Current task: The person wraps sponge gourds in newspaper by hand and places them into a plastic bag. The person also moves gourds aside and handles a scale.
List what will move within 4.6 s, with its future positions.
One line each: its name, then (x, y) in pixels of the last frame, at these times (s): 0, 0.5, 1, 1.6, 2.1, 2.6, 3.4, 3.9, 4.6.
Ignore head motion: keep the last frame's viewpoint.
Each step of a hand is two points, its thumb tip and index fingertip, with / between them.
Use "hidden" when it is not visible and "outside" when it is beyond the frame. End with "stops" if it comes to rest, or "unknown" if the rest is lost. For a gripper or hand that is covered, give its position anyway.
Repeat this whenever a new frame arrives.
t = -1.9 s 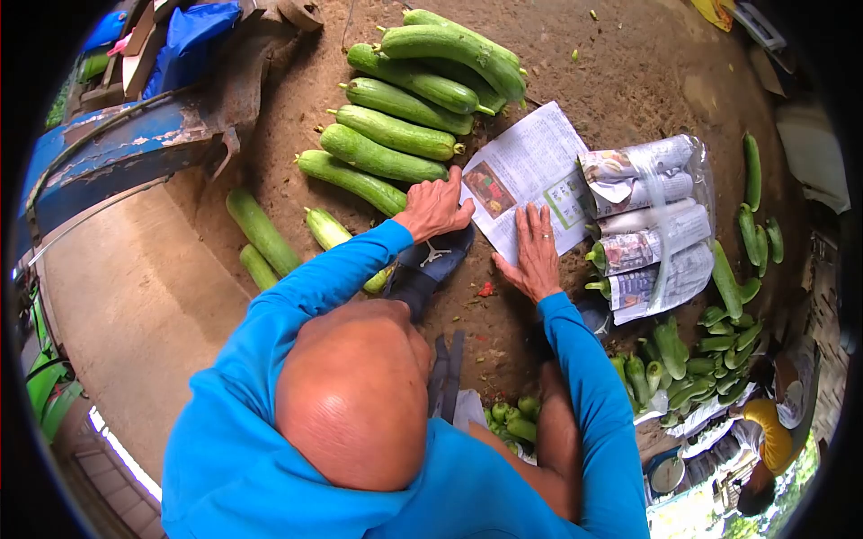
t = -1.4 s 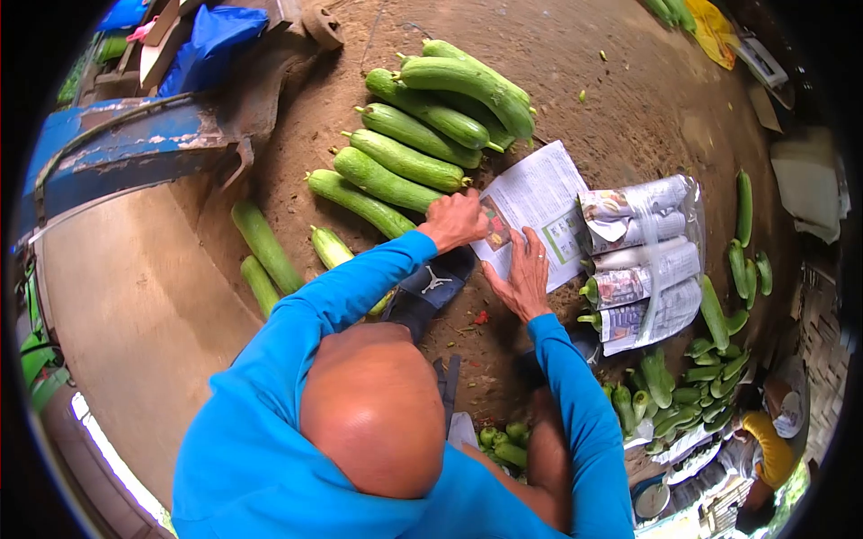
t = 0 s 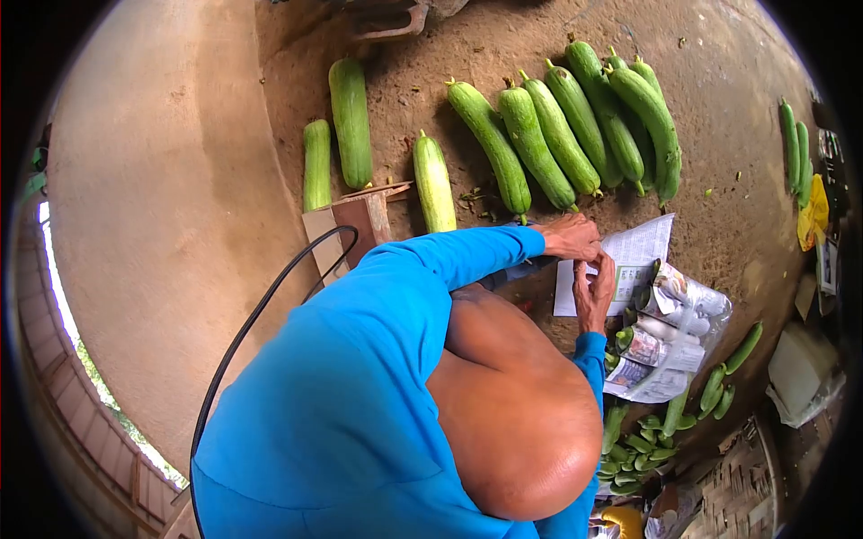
green sponge gourd: (317, 167) (317, 167) (317, 167) (317, 167) (317, 167) (317, 167) (317, 167) (317, 167) (309, 191)
newspaper sheet: (614, 265) (616, 266) (625, 258) (629, 261) (634, 281) (639, 273) (601, 282) hidden hidden
left hand: (597, 246)/(585, 244) (592, 248)/(582, 236) (595, 225)/(579, 232) (587, 245)/(590, 239) (621, 238)/(606, 249) (620, 248)/(602, 251) (562, 244)/(553, 234) (265, 103)/(283, 113) (327, 189)/(312, 185)
right hand: (580, 256)/(591, 248) (575, 253)/(588, 243) (585, 240)/(590, 234) (606, 228)/(586, 237) (623, 250)/(607, 256) (618, 252)/(606, 260) (610, 280)/(612, 296) (657, 324)/(652, 336) (529, 318)/(537, 323)

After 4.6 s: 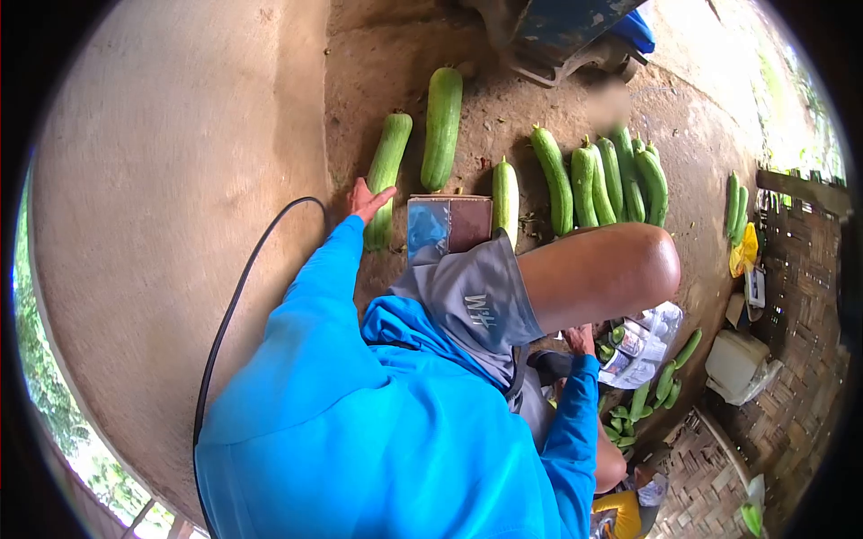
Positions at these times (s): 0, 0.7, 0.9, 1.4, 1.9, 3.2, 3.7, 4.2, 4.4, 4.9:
green sponge gourd: (384, 179) (457, 127) (632, 222) (672, 329) (619, 321) (623, 314) (612, 316) (581, 323) (578, 320) (568, 326)
newspaper sheet: hidden (597, 290) (604, 291) (595, 325) (583, 322) (579, 331) (576, 319) (578, 320) (572, 320) (567, 329)
left hand: (389, 183)/(364, 174) (409, 110)/(491, 130) (577, 176)/(635, 227) (682, 328)/(672, 326) (611, 321)/(619, 301) (612, 308)/(624, 292) (601, 310)/(618, 298) (571, 310)/(582, 309) (564, 306)/(575, 306) (549, 308)/(563, 305)
right hand: (557, 317)/(560, 322) (570, 315)/(575, 324) (569, 318)/(572, 326) (558, 331)/(562, 336) (545, 337)/(550, 339) (562, 304)/(557, 305) (541, 304)/(556, 297) (530, 332)/(541, 329) (529, 331)/(538, 330) (540, 336)/(545, 338)

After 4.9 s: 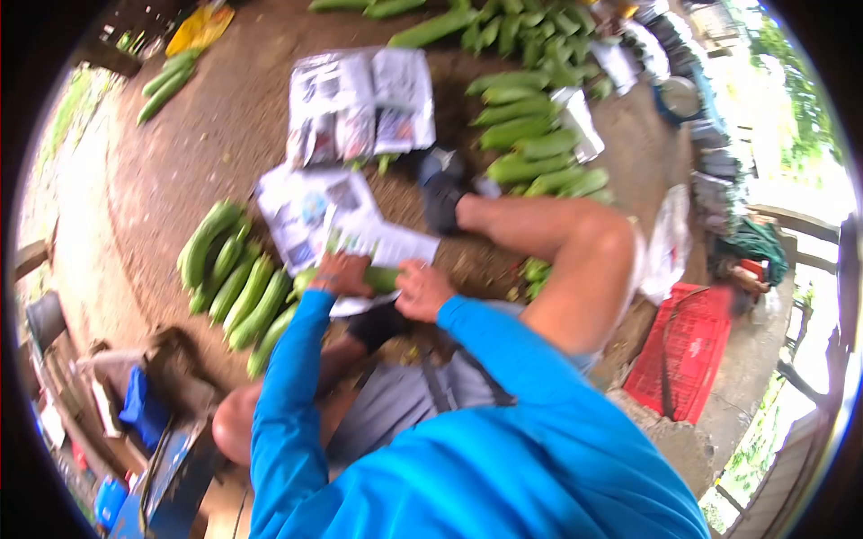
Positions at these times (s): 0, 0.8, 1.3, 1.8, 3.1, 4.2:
green sponge gourd: (371, 279) (262, 242) (299, 240) (353, 277) (366, 294) (327, 210)
newspaper sheet: (380, 259) (299, 273) (353, 270) (350, 299) (377, 277) (357, 229)
left hand: (370, 293)/(363, 264) (258, 263)/(251, 240) (297, 259)/(285, 241) (346, 295)/(335, 259) (369, 328)/(363, 268) (303, 261)/(276, 212)
right hand: (403, 292)/(403, 281) (339, 262)/(331, 247) (398, 285)/(393, 273) (400, 334)/(388, 323) (405, 301)/(420, 293) (374, 221)/(372, 186)

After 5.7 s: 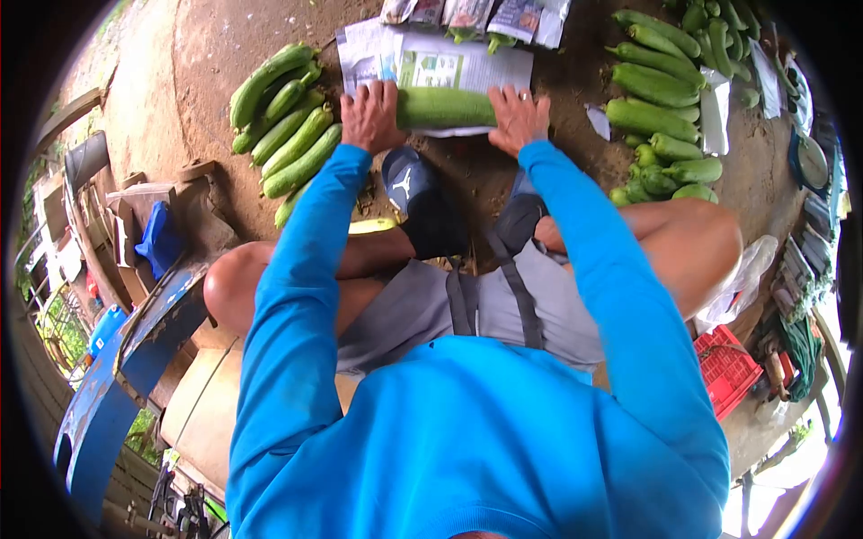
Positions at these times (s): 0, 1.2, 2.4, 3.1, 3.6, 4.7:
green sponge gourd: (442, 108) (449, 105) (457, 75) (459, 94) (450, 119) (398, 103)
newspaper sheet: (461, 86) (460, 90) (449, 71) (459, 94) (450, 119) (399, 112)
left hand: (400, 119)/(390, 86) (449, 130)/(446, 87) (447, 76)/(438, 50) (439, 114)/(443, 73) (436, 135)/(433, 127) (392, 128)/(411, 96)
right hand: (495, 130)/(490, 88) (483, 119)/(497, 104) (480, 99)/(484, 64) (473, 118)/(481, 86) (482, 127)/(485, 82) (392, 70)/(397, 72)

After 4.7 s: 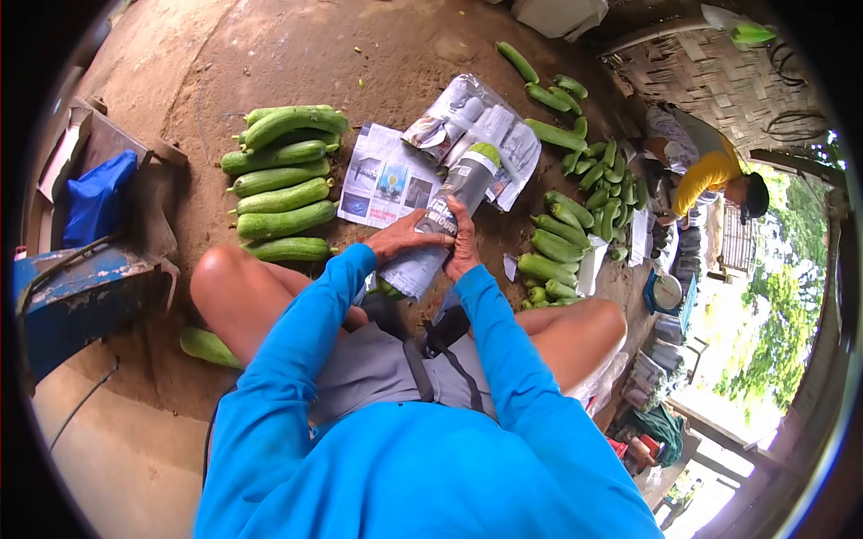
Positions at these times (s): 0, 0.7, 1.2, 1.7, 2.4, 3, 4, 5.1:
green sponge gourd: (441, 218) (421, 161) (447, 151) (476, 136) (485, 121) (479, 121) (464, 132) (472, 131)
newspaper sheet: (438, 225) (418, 166) (443, 157) (474, 140) (483, 124) (476, 125) (461, 135) (469, 134)
left hand: (452, 236)/(442, 216) (416, 185)/(394, 175) (435, 178)/(412, 164) (471, 152)/(447, 145) (480, 140)/(448, 132) (475, 143)/(444, 134) (370, 203)/(374, 215) (439, 157)/(418, 146)
right hand: (454, 197)/(440, 196) (466, 145)/(474, 130) (470, 126)/(473, 128) (481, 118)/(483, 122) (479, 156)/(490, 135) (476, 154)/(489, 136) (472, 279)/(471, 274) (554, 235)/(544, 220)

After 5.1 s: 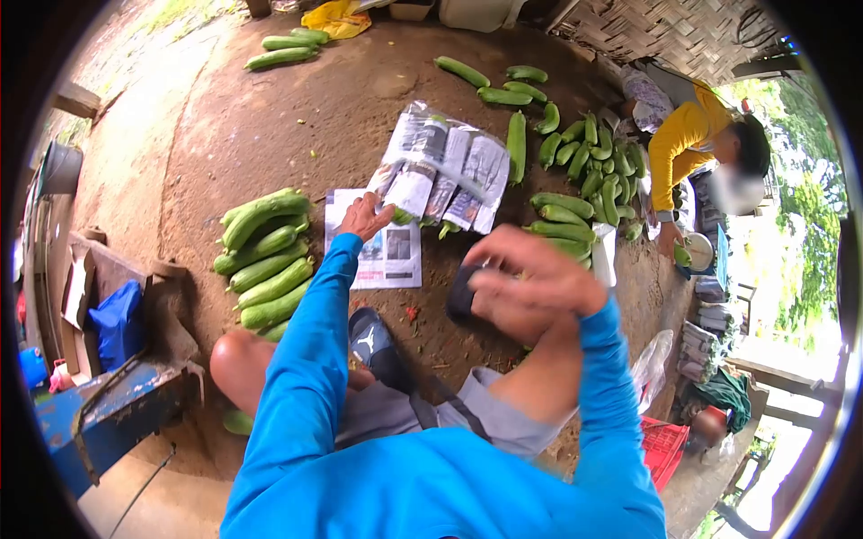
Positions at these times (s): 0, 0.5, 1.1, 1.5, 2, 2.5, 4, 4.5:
green sponge gourd: (419, 170) (424, 157) (421, 170) (422, 165) (403, 208) (359, 246) (229, 410) (218, 377)
newspaper sheet: (418, 174) (423, 161) (420, 173) (421, 169) (403, 209) (359, 254) (243, 376) (228, 427)
left hand: (395, 208)/(375, 202) (432, 191)/(400, 175) (421, 196)/(396, 187) (426, 195)/(399, 175) (405, 231)/(379, 208) (373, 281)/(345, 255) (223, 417)/(229, 385) (233, 396)/(225, 381)
right hand: (482, 284)/(476, 265) (464, 300)/(470, 268) (462, 310)/(463, 272) (452, 326)/(451, 290) (447, 315)/(453, 290) (378, 245)/(388, 241) (249, 387)/(236, 376) (258, 468)/(216, 419)

